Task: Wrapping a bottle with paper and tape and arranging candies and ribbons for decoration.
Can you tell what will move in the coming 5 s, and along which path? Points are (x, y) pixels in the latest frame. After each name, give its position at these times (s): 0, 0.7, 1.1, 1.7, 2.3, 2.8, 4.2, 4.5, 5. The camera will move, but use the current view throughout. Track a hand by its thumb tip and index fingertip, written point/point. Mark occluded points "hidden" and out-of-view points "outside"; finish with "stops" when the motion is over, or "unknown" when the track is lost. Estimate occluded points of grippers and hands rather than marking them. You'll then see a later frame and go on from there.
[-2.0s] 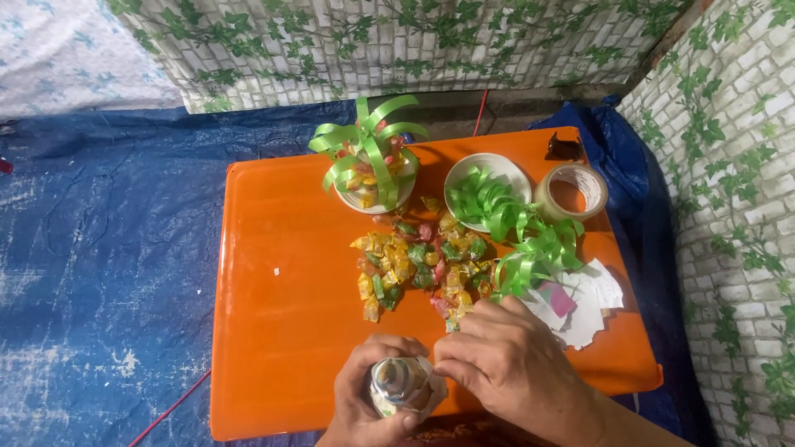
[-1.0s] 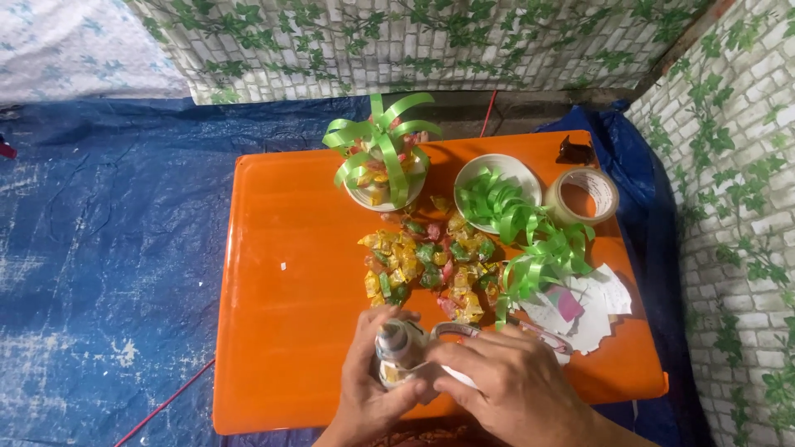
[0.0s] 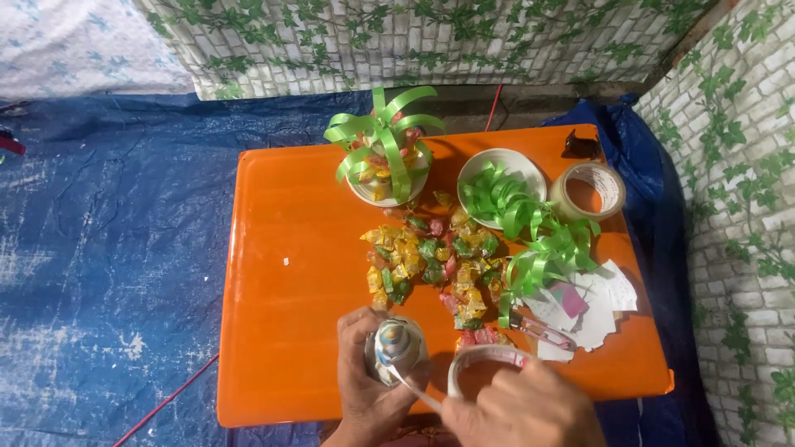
paper-wrapped bottle: (396, 350) (411, 378) (411, 373) (394, 358) (403, 367) (409, 381) (395, 357) (393, 368) (403, 397)
white tape roll: (489, 375) (481, 350) (474, 351) (488, 375) (481, 352) (466, 344) (466, 365) (476, 368) (482, 381)
left hand: (430, 359)/(390, 325) (427, 407)/(409, 347) (412, 394)/(419, 339) (417, 381)/(397, 327) (422, 396)/(404, 342) (417, 414)/(411, 357) (425, 393)/(381, 311) (423, 406)/(384, 339) (414, 442)/(412, 363)
right hand: (443, 391)/(444, 387) (441, 355)/(449, 359) (435, 367)/(432, 354) (454, 398)/(446, 364) (455, 375)/(464, 383) (441, 366)/(460, 372) (430, 385)/(436, 349) (438, 386)/(453, 381) (445, 384)/(453, 381)

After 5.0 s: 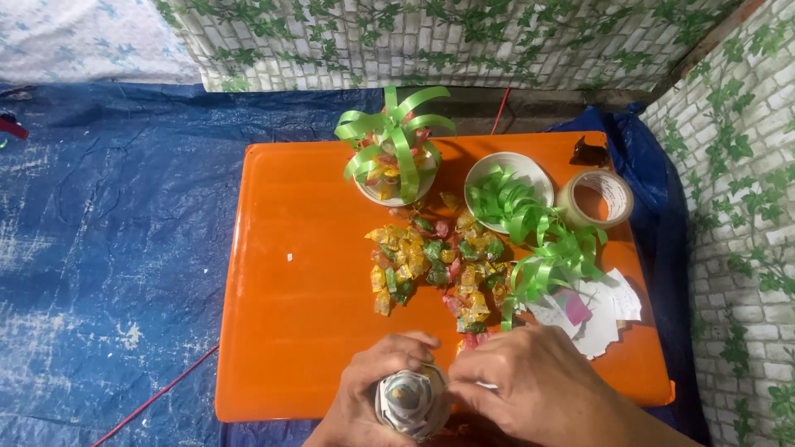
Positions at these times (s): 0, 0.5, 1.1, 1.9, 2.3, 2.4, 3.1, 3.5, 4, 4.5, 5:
paper-wrapped bottle: (410, 399) (406, 377) (409, 393) (404, 366) (401, 370) (402, 369) (413, 388) (425, 397) (405, 372) (399, 366) (413, 393)
white tape roll: (487, 385) (484, 381) (480, 376) (475, 366) (471, 358) (469, 354) (477, 372) (482, 382) (507, 366) (533, 362) (486, 334)
left hand: (420, 445)/(419, 365) (428, 422)/(424, 348) (421, 437)/(409, 343) (412, 415)/(412, 325) (410, 410)/(400, 336) (409, 409)/(401, 336) (425, 428)/(411, 354) (409, 427)/(423, 343) (407, 416)/(395, 332) (402, 406)/(378, 334) (411, 429)/(400, 361)
right hand: (450, 386)/(458, 385) (437, 378)/(465, 375) (433, 385)/(451, 383) (434, 380)/(448, 367) (437, 377)/(459, 376) (435, 381)/(463, 381) (438, 385)/(466, 377) (447, 386)/(443, 356) (476, 372)/(475, 369) (478, 391)/(483, 400) (457, 363)/(479, 365)

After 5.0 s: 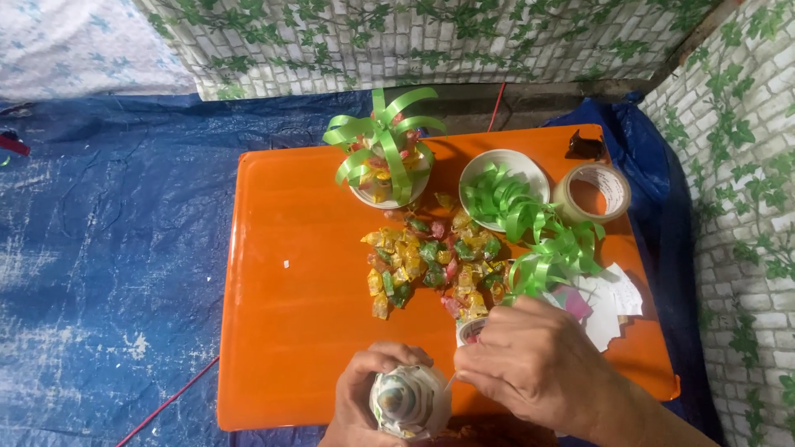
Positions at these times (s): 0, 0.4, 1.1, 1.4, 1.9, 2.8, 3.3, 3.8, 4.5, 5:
paper-wrapped bottle: (409, 400) (415, 405) (406, 370) (399, 382) (403, 392) (412, 379) (419, 355) (406, 335) (410, 371) (424, 377)
white tape roll: (481, 338) (477, 345) (471, 357) (469, 362) (473, 358) (479, 352) (481, 338) (496, 350) (495, 361) (487, 356)
left hand: (408, 437)/(395, 367) (410, 436)/(407, 375) (404, 406)/(397, 313) (417, 423)/(399, 347) (424, 435)/(396, 357) (417, 424)/(416, 346) (399, 370)/(413, 295) (435, 365)/(404, 303) (435, 416)/(413, 333) (435, 422)/(426, 340)
right hand: (452, 368)/(475, 369) (439, 376)/(470, 376) (437, 374)/(448, 368) (436, 386)/(456, 386) (438, 388)/(449, 385) (444, 367)/(438, 359) (445, 356)/(446, 338) (450, 360)/(450, 314) (450, 376)/(457, 369) (443, 376)/(442, 343)

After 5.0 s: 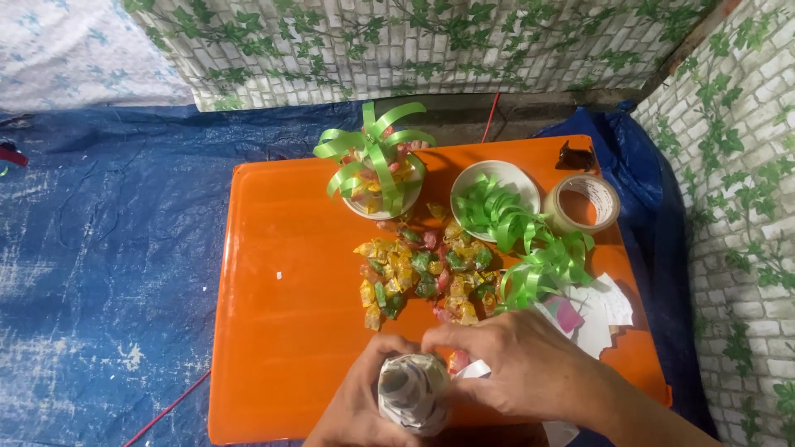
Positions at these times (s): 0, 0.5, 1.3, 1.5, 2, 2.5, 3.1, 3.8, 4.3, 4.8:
paper-wrapped bottle: (412, 391) (398, 364) (393, 367) (394, 376) (402, 397) (387, 377) (394, 398) (395, 405) (405, 404) (411, 400)
white tape roll: (476, 369) (473, 367) (470, 374) (469, 375) (466, 378) (462, 381) (477, 390) (478, 384) hidden hidden
left hand: (422, 437)/(415, 353) (413, 397)/(399, 322) (417, 404)/(391, 325) (414, 421)/(394, 335) (424, 441)/(417, 364) (411, 424)/(386, 337) (417, 446)/(390, 358) outside/(383, 368) outside/(396, 368) (433, 435)/(414, 353)
right hand: (432, 389)/(432, 356) (434, 384)/(432, 332) (454, 378)/(466, 385) (448, 372)/(456, 372) (451, 375)/(448, 375) (439, 396)/(440, 368) (449, 391)/(461, 396) (456, 389)/(488, 420) (449, 391)/(459, 392) (449, 392)/(455, 384)

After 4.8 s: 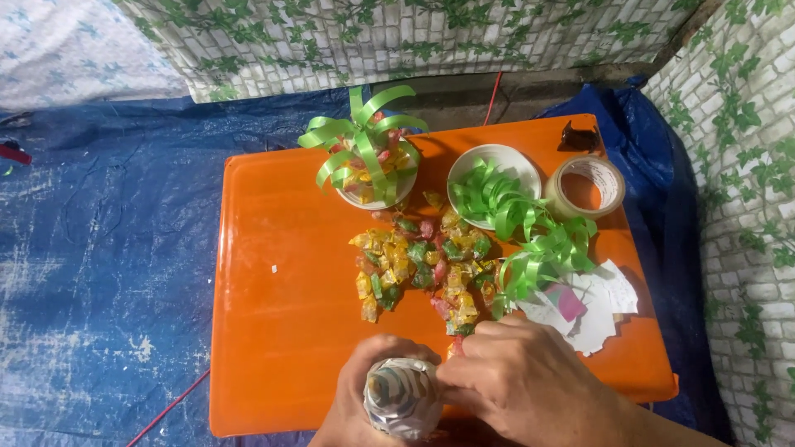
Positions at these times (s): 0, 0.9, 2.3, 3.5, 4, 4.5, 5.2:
paper-wrapped bottle: (402, 397) (406, 382) (400, 302) (406, 323) (412, 312) (403, 311) (400, 314)
white tape roll: hidden (491, 354) (500, 304) (479, 315) (485, 311) (492, 334) (508, 312)
left hand: (424, 433)/(405, 349) (400, 432)/(413, 343) (392, 344)/(414, 269) (375, 352)/(419, 279) (371, 324)/(419, 264) (395, 350)/(404, 266) (401, 366)/(394, 276)
right hand: (443, 388)/(449, 380) (442, 369)/(442, 368) (443, 317)/(461, 316) (434, 333)/(446, 318) (448, 330)/(462, 309) (452, 339)/(468, 321) (454, 321)/(463, 317)

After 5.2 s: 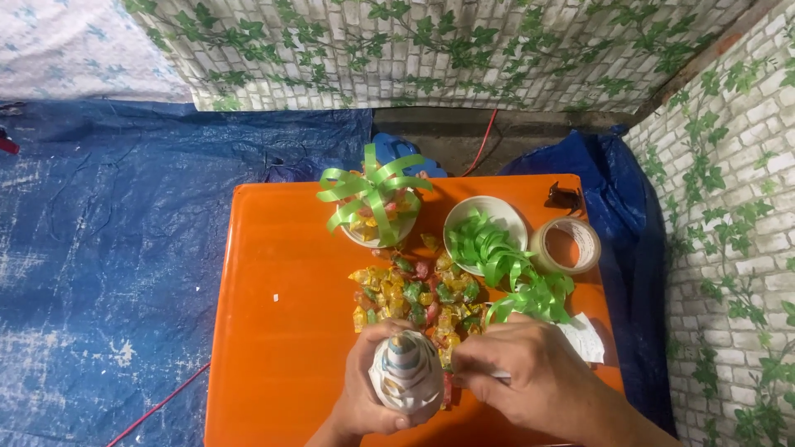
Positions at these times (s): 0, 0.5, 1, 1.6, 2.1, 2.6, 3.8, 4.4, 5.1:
paper-wrapped bottle: (406, 371) (414, 370) (424, 351) (404, 367) (404, 376) (406, 380) (402, 363) (396, 358) (405, 374)
white tape roll: (499, 375) (484, 358) (503, 366) (494, 391) (496, 374) (486, 370) (494, 385) (483, 369) (485, 380)
left hand: (406, 421)/(402, 334) (407, 408)/(429, 332) (407, 369)/(434, 310) (399, 411)/(398, 327) (398, 427)/(404, 340) (387, 410)/(408, 345) (407, 404)/(397, 323) (400, 404)/(392, 328) (400, 416)/(406, 336)
right hand: (452, 378)/(460, 376) (447, 368)/(443, 365) (457, 354)/(452, 347) (459, 400)/(455, 383) (445, 385)/(456, 392) (437, 384)/(443, 378) (452, 380)/(450, 378) (460, 376)/(472, 398) (441, 383)/(440, 376)

